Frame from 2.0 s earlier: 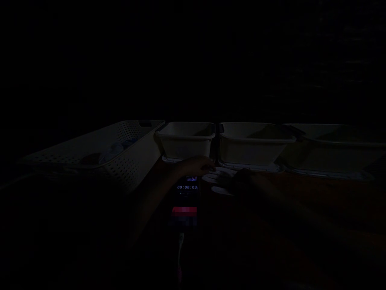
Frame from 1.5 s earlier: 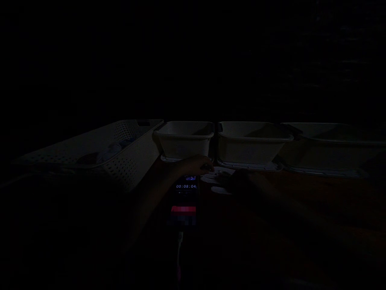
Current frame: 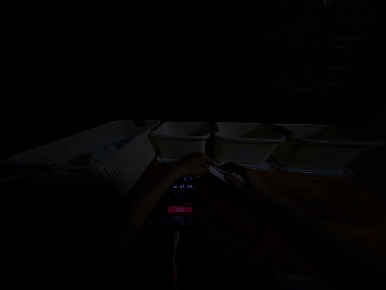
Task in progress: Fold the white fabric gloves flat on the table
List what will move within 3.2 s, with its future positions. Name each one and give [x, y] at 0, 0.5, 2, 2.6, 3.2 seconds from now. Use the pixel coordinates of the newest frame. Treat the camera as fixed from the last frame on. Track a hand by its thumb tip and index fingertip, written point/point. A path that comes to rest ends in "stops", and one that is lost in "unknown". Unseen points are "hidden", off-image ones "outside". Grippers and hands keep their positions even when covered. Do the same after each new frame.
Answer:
white fabric gloves: [218, 173] [214, 171] [214, 185] stops
left hand: [208, 169]/[218, 167] [215, 161]/[217, 159] [212, 179]/[218, 172] [209, 179]/[216, 171] [208, 174]/[217, 173]
right hand: [229, 179]/[224, 168] [234, 171]/[230, 168] [224, 188]/[217, 174] unknown

